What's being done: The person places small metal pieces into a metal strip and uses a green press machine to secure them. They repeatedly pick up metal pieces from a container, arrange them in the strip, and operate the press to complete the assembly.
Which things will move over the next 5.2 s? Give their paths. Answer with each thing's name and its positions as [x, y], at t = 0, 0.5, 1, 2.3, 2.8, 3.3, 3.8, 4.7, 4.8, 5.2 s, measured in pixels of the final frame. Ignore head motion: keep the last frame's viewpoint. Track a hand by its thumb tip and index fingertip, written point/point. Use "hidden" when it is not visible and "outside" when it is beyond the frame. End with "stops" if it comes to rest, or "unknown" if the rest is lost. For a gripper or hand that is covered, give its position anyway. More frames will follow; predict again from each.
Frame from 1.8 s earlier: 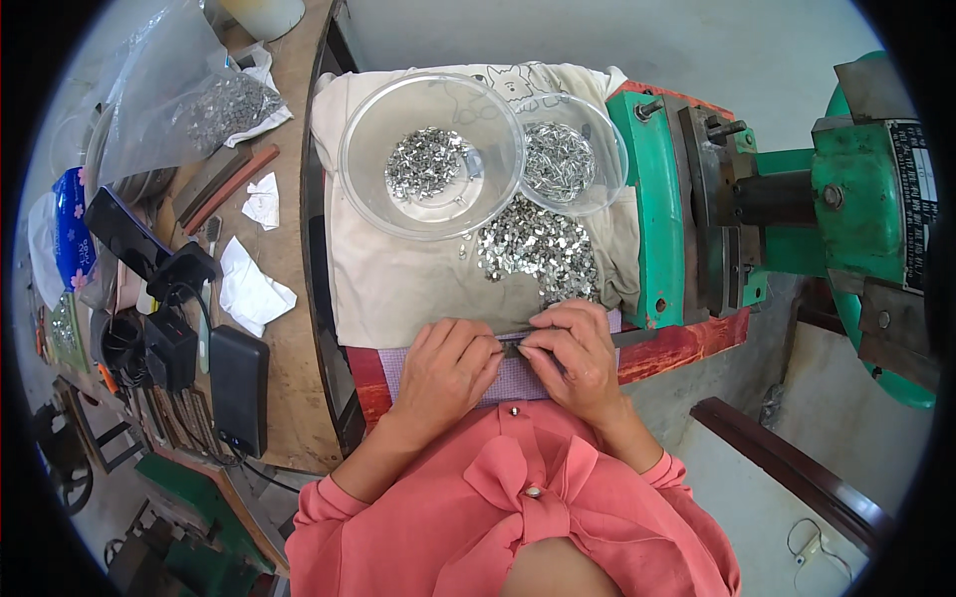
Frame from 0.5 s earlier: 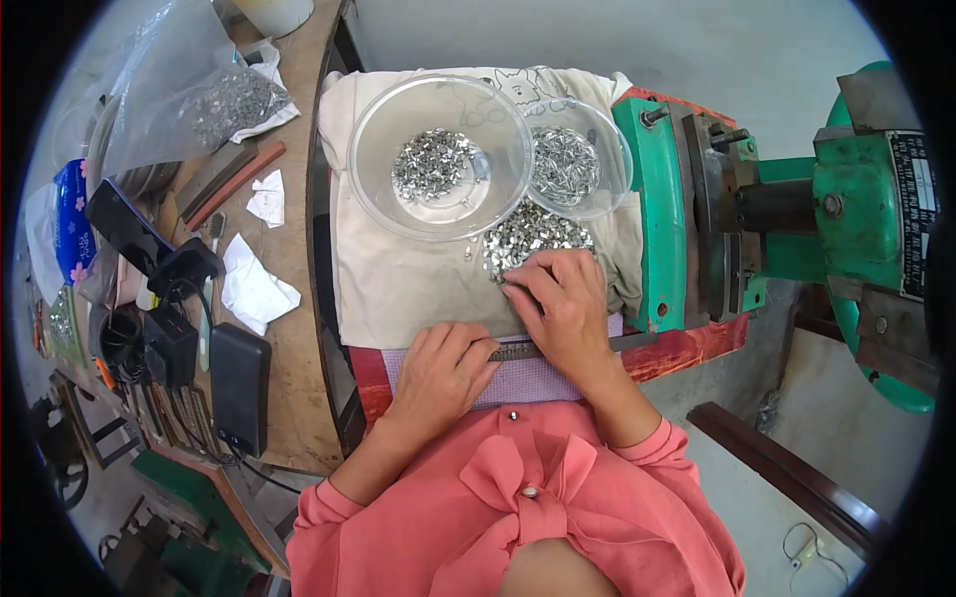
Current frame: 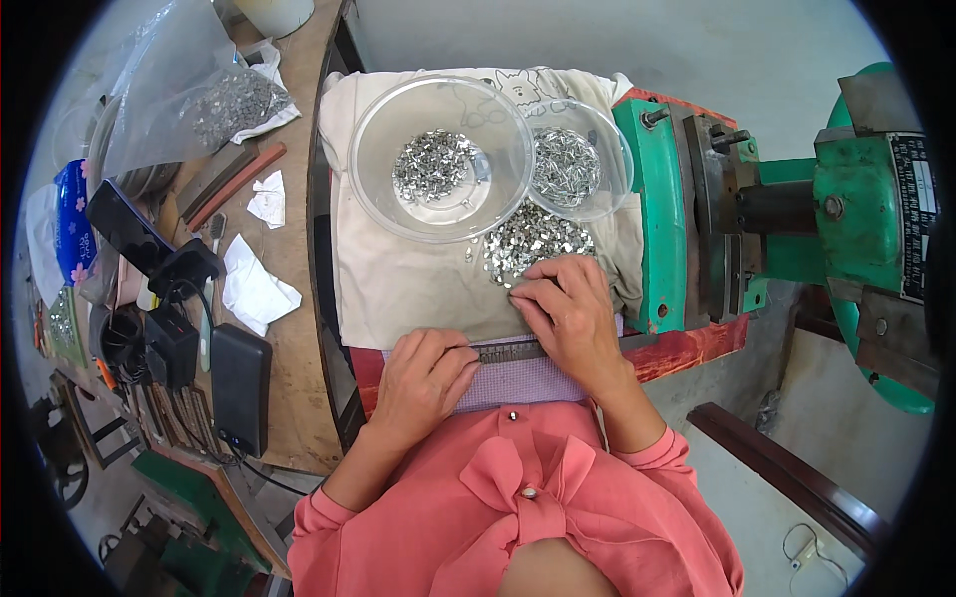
left hand: [471, 367]/[468, 354] [473, 364]/[469, 353] [485, 365]/[482, 354] [499, 356]/[497, 349] [499, 364]/[497, 350] [502, 365]/[498, 348] [490, 371]/[489, 349] [496, 367]/[489, 343] [493, 368]/[486, 344] [489, 369]/[485, 357]
right hand: [521, 301]/[524, 291] [527, 300]/[529, 291] [530, 306]/[534, 297] [523, 309]/[526, 299] [518, 295]/[515, 285] [535, 298]/[527, 287] [522, 301]/[526, 289] [515, 297]/[512, 287] [508, 294]/[506, 284] [520, 332]/[526, 322]

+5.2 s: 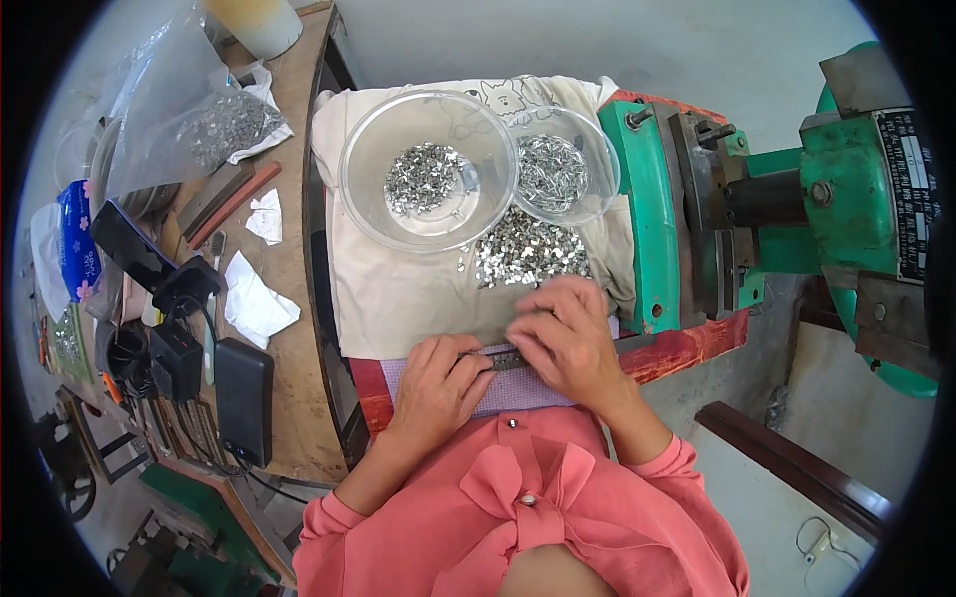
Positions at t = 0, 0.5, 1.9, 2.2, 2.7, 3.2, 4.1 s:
right hand: [516, 338]/[520, 328] [513, 318]/[515, 306] [532, 335]/[535, 324] [506, 299]/[509, 290] [500, 307]/[503, 300] [526, 349]/[531, 342] [512, 294]/[517, 284]

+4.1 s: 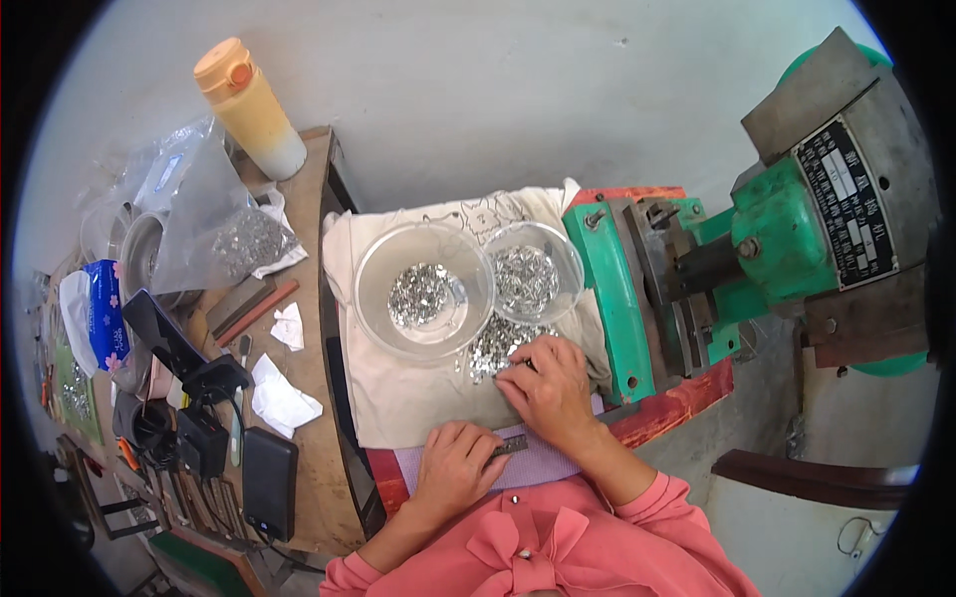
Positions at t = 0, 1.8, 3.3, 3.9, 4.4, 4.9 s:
dark slotted metal strip: [502, 446] [512, 443] [500, 448] [487, 449] [505, 426] [503, 426]
left hand: [501, 458]/[496, 445] [496, 459]/[495, 451] [468, 474]/[486, 451] [447, 472]/[445, 451] [465, 444]/[462, 424] [458, 441]/[461, 431]
right hand: [504, 385]/[506, 377] [541, 447]/[541, 438] [527, 455]/[523, 431] [529, 453]/[525, 430] [544, 433]/[546, 412] [541, 434]/[543, 412]

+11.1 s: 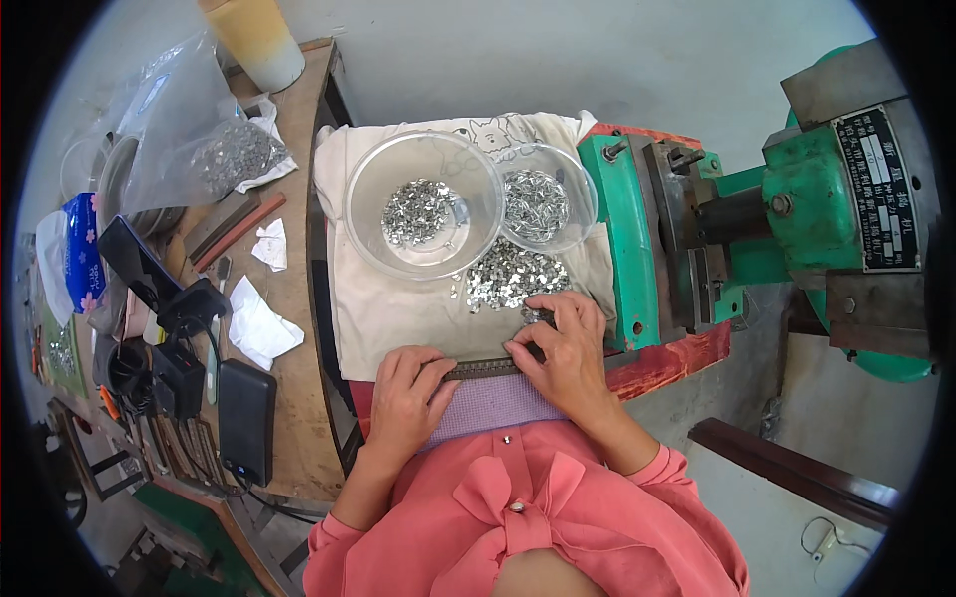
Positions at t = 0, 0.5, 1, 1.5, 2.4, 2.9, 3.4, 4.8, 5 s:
left hand: [453, 385]/[448, 363] [465, 361]/[463, 345] [463, 352]/[461, 341] [450, 340]/[451, 330] [431, 345]/[433, 337] [424, 337]/[422, 333] [428, 340]/[428, 332] [436, 282]/[435, 276] [440, 244]/[438, 236]
right hand: [515, 349]/[527, 342] [528, 345]/[533, 338] [530, 374]/[533, 366] [527, 374]/[530, 366] [567, 251]/[571, 239] [518, 212]/[520, 207] [522, 199]/[523, 195] [517, 196]/[519, 194] [526, 200]/[528, 195]

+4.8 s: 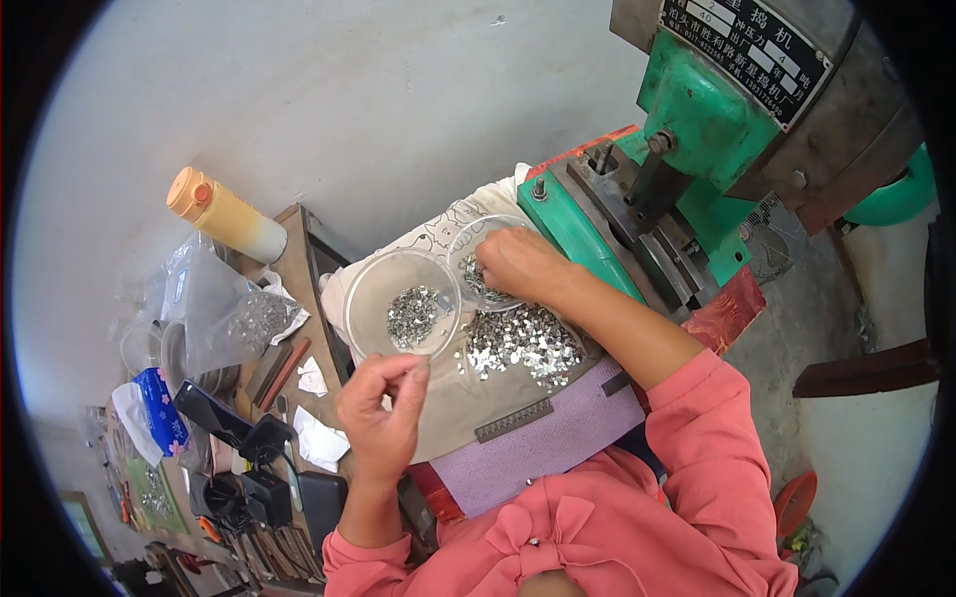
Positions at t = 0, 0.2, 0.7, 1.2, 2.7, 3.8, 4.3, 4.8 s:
dark slotted metal strip: [514, 419] [514, 419] [514, 419] [514, 419] [514, 419] [495, 428] [481, 433] [480, 434]
small silver metal pin: hidden [486, 256] [492, 240] [494, 244] [490, 257] [500, 397] [469, 428] [470, 430]
left hand: [420, 366]/[417, 362] [412, 338]/[409, 332] [486, 257]/[481, 241] [486, 250]/[483, 248] [475, 292]/[468, 268] [479, 453]/[472, 433] stops
right hand: [490, 268]/[493, 265] [495, 269]/[496, 263] [493, 239]/[491, 241] [498, 237]/[491, 245] [497, 257]/[503, 258] [512, 397]/[511, 394] [478, 430]/[483, 420] [479, 433]/[484, 424]

